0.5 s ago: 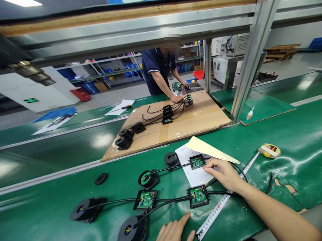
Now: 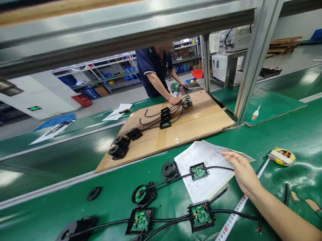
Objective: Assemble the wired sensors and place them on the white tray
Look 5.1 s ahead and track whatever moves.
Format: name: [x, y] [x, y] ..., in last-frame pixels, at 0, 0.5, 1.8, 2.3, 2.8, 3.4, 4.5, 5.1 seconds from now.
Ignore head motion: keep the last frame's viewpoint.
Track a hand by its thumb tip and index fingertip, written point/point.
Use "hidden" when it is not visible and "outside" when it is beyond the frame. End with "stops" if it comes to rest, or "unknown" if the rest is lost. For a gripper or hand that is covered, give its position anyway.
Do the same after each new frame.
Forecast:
wired sensor with closed black ring housing: [140, 220] [140, 220] [133, 223] [136, 217] [139, 216] [128, 228] [131, 226] [131, 223]
wired sensor with closed black ring housing: [201, 216] [201, 216] outside outside outside stops
printed paper forms: [211, 171] [211, 166] hidden [209, 160] [205, 164] [207, 168] [207, 168] [212, 156]
right hand: [225, 156]/[221, 155] [231, 154]/[231, 152] unknown

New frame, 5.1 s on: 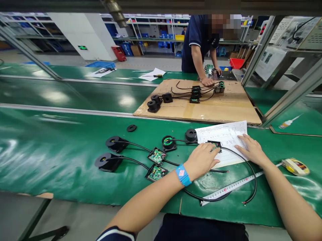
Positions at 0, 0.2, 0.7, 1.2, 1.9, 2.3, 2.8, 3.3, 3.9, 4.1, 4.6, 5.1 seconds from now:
wired sensor with open housing showing green ring: [214, 147] [216, 146] [215, 145] [214, 146] [209, 151] [208, 156] [203, 167] [205, 164] [206, 164] [206, 166] [202, 161] [203, 167]
printed paper forms: [224, 143] [222, 144] [225, 146] [226, 147] [227, 149] [229, 147] [229, 155] [226, 154] [225, 149] stops
black round plastic housing: [191, 135] [191, 135] [191, 135] [191, 135] [191, 135] [191, 135] [191, 135] [191, 135] [193, 134] [226, 141] [245, 140] [245, 140]
yellow tape measure: [295, 167] [295, 167] [295, 167] [295, 167] [295, 167] [295, 167] [295, 167] [295, 167] [295, 167] [295, 167] [295, 167] [305, 160]
left hand: [219, 161]/[219, 149] [219, 155]/[220, 142] [217, 152]/[218, 139] [215, 153]/[218, 147] [209, 157]/[213, 145] [215, 159]/[213, 156] [216, 164]/[210, 169] [214, 162]/[210, 167] [215, 163]/[213, 164] [216, 164]/[213, 166] [213, 157]/[209, 164] [214, 169]/[207, 172]
right hand: [236, 146]/[238, 137] [237, 147]/[238, 137] [242, 144]/[238, 141] [228, 149]/[224, 147] [247, 148]/[245, 153] [258, 154]/[251, 153] [253, 162]/[248, 157] [248, 147]/[245, 144] [191, 138]/[193, 127] [227, 142]/[226, 133] [217, 200]/[218, 192] [244, 171]/[235, 158]

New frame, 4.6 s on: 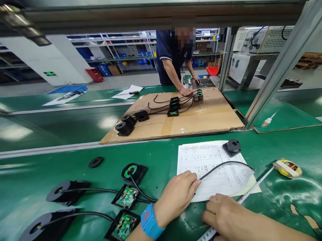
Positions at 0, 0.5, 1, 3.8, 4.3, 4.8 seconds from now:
wired sensor with open housing showing green ring: [186, 189] [187, 198] [189, 196] [200, 189] [201, 185] [189, 191]
yellow tape measure: [288, 168] [294, 158] [293, 158] [284, 162] stops
left hand: [198, 179]/[195, 190] [200, 197]/[193, 203] [205, 216]/[198, 198] unknown
right hand: [211, 240]/[211, 227] [234, 195]/[221, 179] [211, 184]/[214, 188] [238, 187]/[240, 170] [238, 186]/[241, 169] [242, 183]/[242, 170]

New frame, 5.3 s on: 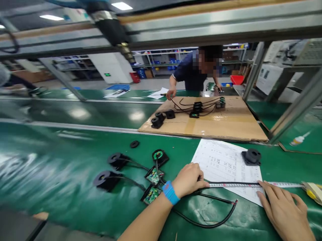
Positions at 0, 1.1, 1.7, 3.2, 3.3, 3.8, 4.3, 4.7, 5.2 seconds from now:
wired sensor with open housing showing green ring: [197, 182] [198, 184] [194, 167] stops
wired sensor with bare green-topped coil: hidden hidden hidden hidden hidden hidden [209, 120] [216, 121] [239, 128]
yellow tape measure: [314, 192] [314, 192] [314, 192] [304, 183] [304, 183] [318, 188] stops
left hand: [210, 188]/[202, 183] [193, 199]/[194, 176] [200, 185]/[202, 168] [206, 213]/[205, 197] [206, 216]/[205, 199] [206, 219]/[207, 201] [208, 214]/[210, 202] [197, 149]/[200, 141] [225, 110]/[226, 104]
right hand: [262, 193]/[260, 182] [225, 192]/[220, 190] [225, 184]/[221, 174] [202, 163]/[197, 166] [202, 163]/[196, 166] [207, 159]/[205, 161] [198, 133]/[197, 135] [214, 131]/[211, 134] [260, 134]/[252, 136]

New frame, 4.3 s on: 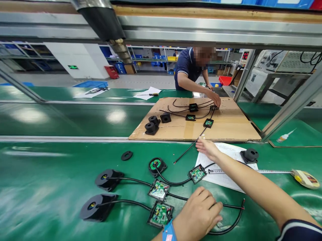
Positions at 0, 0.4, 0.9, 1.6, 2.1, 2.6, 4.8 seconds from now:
wired sensor with bare green-topped coil: [208, 123] [216, 124] [236, 130] [240, 140] [217, 164] [214, 162] [228, 173]
left hand: [223, 220]/[223, 208] [206, 157]/[207, 149] [221, 113]/[221, 106] [204, 127]/[201, 121] [217, 173]/[214, 150] [229, 171]/[222, 162] unknown
right hand: [199, 137]/[197, 139] [216, 136]/[213, 138] [261, 138]/[252, 139] [287, 166]/[276, 162] [266, 174]/[257, 171] [228, 176]/[225, 169] [255, 180]/[251, 177]

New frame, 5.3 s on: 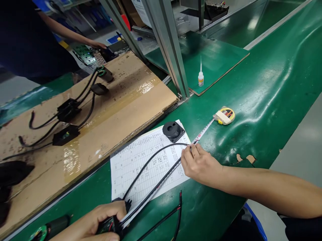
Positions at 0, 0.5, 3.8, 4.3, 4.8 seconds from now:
wired sensor with bare green-topped coil: [110, 227] [108, 228] [109, 197] stops
right hand: [188, 158]/[185, 150] [189, 162]/[185, 152] outside/[174, 220] outside/[181, 223] outside

